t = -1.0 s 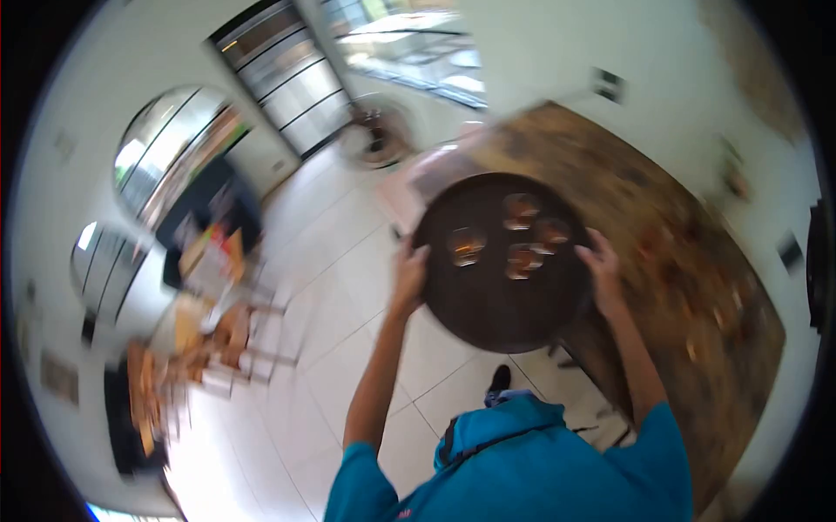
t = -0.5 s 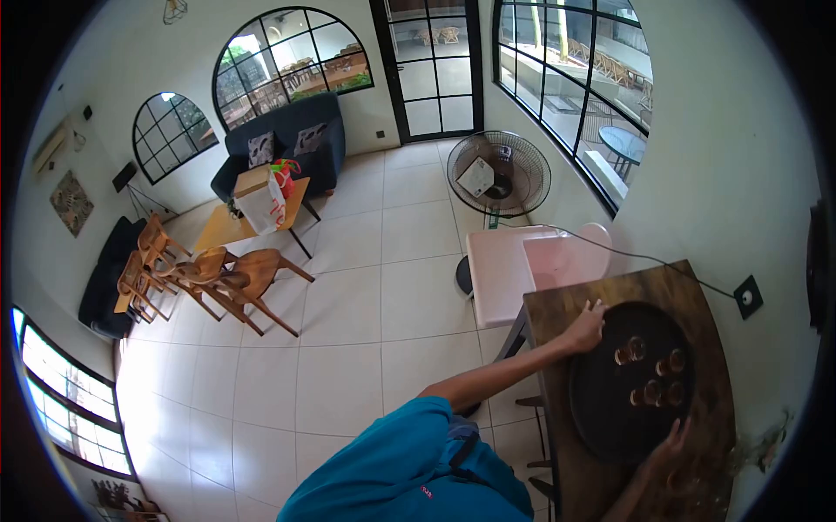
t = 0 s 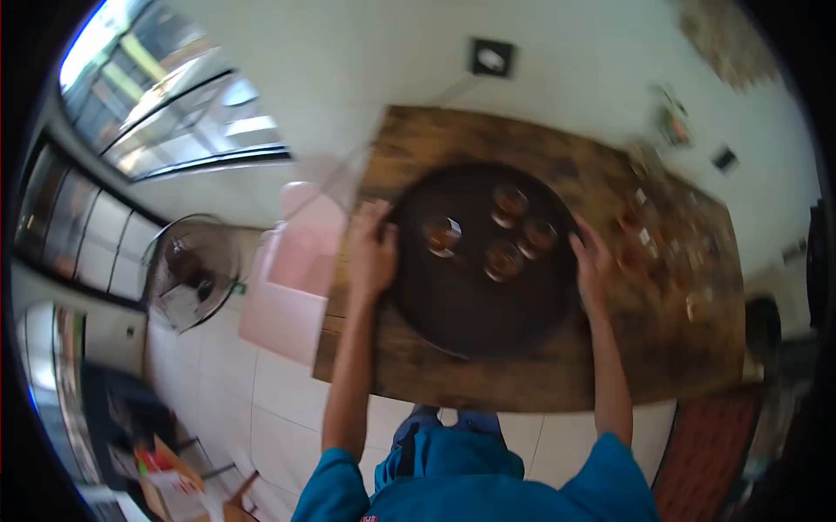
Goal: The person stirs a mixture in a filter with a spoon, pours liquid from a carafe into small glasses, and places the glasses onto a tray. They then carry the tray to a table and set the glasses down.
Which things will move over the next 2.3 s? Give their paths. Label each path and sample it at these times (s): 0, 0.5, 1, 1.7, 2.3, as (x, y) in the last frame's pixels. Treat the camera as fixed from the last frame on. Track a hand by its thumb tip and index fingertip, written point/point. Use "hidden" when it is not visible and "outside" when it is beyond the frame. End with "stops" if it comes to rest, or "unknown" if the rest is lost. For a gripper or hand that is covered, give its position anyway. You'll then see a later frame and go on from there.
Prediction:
round dark serving tray: (479, 260) (483, 278) stops
small glass of tea: (537, 238) (536, 260) (565, 243) (568, 184) (570, 189)
small glass of tea: (443, 236) (440, 231) (440, 231) (444, 234) (478, 146)
small glass of tea: (508, 205) (520, 230) stops
left hand: (390, 227)/(386, 205) (399, 210)/(402, 187) (418, 193)/(423, 176) (452, 257)/(453, 230) (491, 158)/(478, 141)
right hand: (574, 237)/(576, 218) (557, 265)/(566, 239) (567, 240)/(573, 230) (562, 180)/(591, 168) (510, 241)/(518, 216)

